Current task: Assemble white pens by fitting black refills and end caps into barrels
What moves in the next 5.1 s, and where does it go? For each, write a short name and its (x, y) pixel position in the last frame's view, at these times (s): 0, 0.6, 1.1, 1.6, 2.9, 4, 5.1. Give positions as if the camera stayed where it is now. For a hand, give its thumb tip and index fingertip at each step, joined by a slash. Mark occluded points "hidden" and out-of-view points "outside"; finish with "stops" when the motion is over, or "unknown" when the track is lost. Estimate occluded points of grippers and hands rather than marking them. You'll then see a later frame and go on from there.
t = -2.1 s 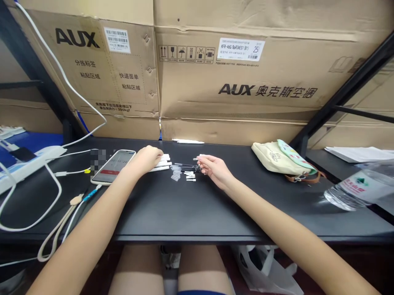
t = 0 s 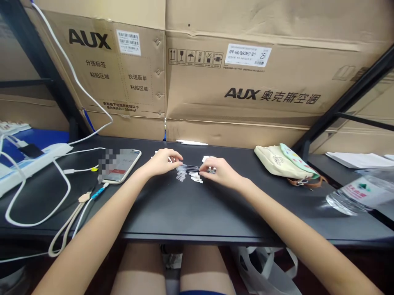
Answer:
white pen barrel: (191, 143) (192, 143) (193, 152) (194, 168) (195, 170) hidden hidden
white pen tip section: (203, 144) (201, 143) (203, 153) (204, 166) (210, 169) (215, 158) (219, 157)
left hand: (182, 163)/(182, 162) (179, 161)/(181, 161) (188, 157)/(193, 151) (202, 170)/(197, 177) (202, 174)/(196, 179) (199, 173)/(203, 161) (196, 168)/(195, 174)
right hand: (201, 171)/(201, 174) (205, 146)/(201, 147) (201, 155)/(199, 155) (205, 170)/(204, 165) (203, 171)/(202, 168) (215, 153)/(217, 157) (221, 147)/(224, 157)

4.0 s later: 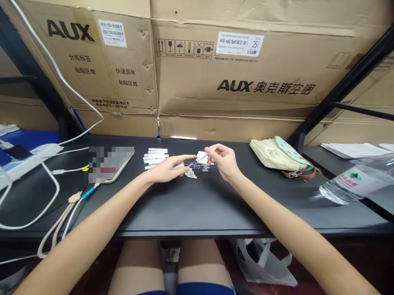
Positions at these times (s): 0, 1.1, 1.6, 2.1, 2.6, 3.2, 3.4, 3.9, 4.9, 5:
white pen tip section: (206, 154) (212, 152) (221, 158) (217, 165) (219, 158) (227, 150) (225, 150) (224, 151) (218, 164) (216, 166)
black pen refill: (193, 163) (194, 160) (190, 150) (190, 148) (186, 147) (187, 153) (181, 159) hidden hidden hidden
left hand: (190, 169)/(196, 157) (188, 165)/(187, 171) (184, 158)/(185, 164) (183, 156)/(184, 162) (182, 155)/(184, 158) (183, 154)/(184, 155) (176, 158)/(177, 159) (169, 156)/(174, 151) (178, 165)/(183, 165) (178, 165)/(183, 166)
right hand: (206, 149)/(208, 153) (213, 143)/(216, 152) (217, 151)/(224, 155) (212, 161)/(219, 167) (213, 157)/(217, 159) (231, 147)/(233, 152) (228, 148)/(229, 153) (228, 148)/(229, 153) (217, 167)/(218, 167) (220, 168)/(220, 169)

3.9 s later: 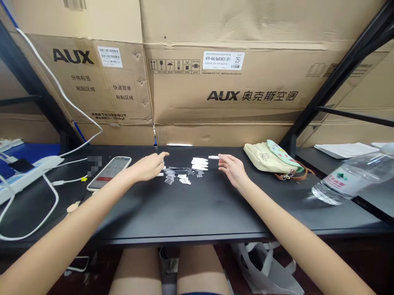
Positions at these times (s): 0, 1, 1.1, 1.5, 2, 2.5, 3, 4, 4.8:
white pen barrel: hidden (170, 172) (170, 172) (165, 173) (159, 174) (153, 175) (150, 177) (144, 180) (144, 180)
white pen tip section: (214, 157) (210, 170) (208, 171) (216, 177) (216, 177) (216, 177) (216, 177) (207, 175) (180, 180)
left hand: (163, 164)/(168, 158) (172, 172)/(177, 172) (171, 173)/(177, 173) (175, 166)/(181, 170) (164, 169)/(169, 169) (156, 177)/(160, 173) (167, 183)/(169, 186) (176, 182)/(177, 185) (170, 168)/(180, 161)
right hand: (218, 155)/(220, 159) (210, 172)/(211, 173) (213, 173)/(213, 174) (190, 164)/(184, 170) (184, 170)/(182, 168) (184, 167)/(190, 171) (184, 180)/(185, 182) (202, 179)/(200, 178) (182, 176)/(181, 179)

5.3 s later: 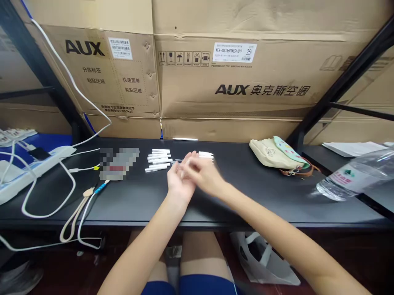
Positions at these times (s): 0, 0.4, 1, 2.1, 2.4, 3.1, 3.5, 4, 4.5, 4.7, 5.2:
white pen tip section: (183, 172) (211, 152) (186, 182) (175, 142) (167, 146) (170, 149) (181, 154) (186, 155) stops
black pen refill: hidden hidden hidden hidden (186, 162) (192, 140) (209, 149) (207, 152) (199, 158) (197, 159) (193, 158)
left hand: (179, 164)/(187, 156) (177, 166)/(186, 159) (182, 163)/(191, 162) (179, 141)/(180, 141) (168, 144)/(168, 144) (171, 147)/(172, 145) (181, 152)/(182, 150) (185, 154)/(186, 153) stops
right hand: (185, 160)/(193, 171) (195, 158)/(195, 174) (182, 184)/(182, 187) (186, 152)/(185, 151) (190, 162)/(189, 164) (196, 152)/(194, 146) (203, 143)/(195, 153) (203, 145)/(194, 153) (191, 157)/(191, 159) (195, 157)/(189, 158) (194, 159)/(189, 160)

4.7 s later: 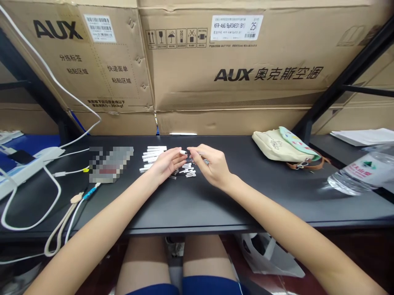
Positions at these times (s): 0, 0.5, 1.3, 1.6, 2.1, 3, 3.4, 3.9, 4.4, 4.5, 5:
black pen refill: (195, 157) (191, 156) (201, 153) (191, 158) (188, 156) (201, 141) (195, 151) (187, 159) (181, 154) (182, 154) (189, 155)
right hand: (192, 154)/(186, 155) (191, 157)/(186, 158) (206, 152)/(201, 155) (196, 157)/(191, 161) (190, 158)/(185, 162) (204, 142)/(204, 143) (200, 153)/(195, 154) (191, 157)/(186, 162) (185, 155)/(180, 157) (185, 156)/(180, 158) (188, 154)/(183, 157)

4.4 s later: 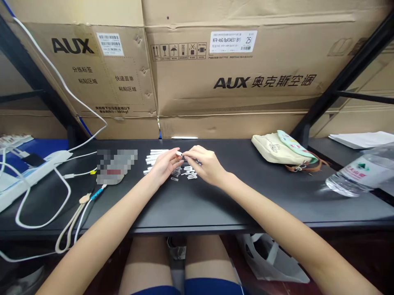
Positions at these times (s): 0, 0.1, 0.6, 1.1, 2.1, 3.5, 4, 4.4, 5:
white pen tip section: (179, 154) (179, 154) (182, 154) (168, 147) (162, 151) (205, 165) (192, 159) (181, 153) (164, 145)
black pen refill: (184, 157) (184, 156) (191, 157) (200, 143) (190, 155) (219, 149) (226, 148) (190, 151) (186, 162)
left hand: (178, 151)/(180, 150) (179, 150)/(180, 149) (181, 150)/(181, 149) (164, 145)/(165, 147) (165, 147)/(164, 149) (207, 169)/(208, 171) (188, 150)/(188, 155) unknown
right hand: (187, 157)/(182, 160) (187, 158)/(182, 160) (190, 157)/(186, 159) (202, 148)/(199, 148) (194, 159)/(199, 162) (220, 154)/(226, 156) (218, 151)/(221, 146) (191, 146)/(192, 149) (188, 163)/(185, 164)

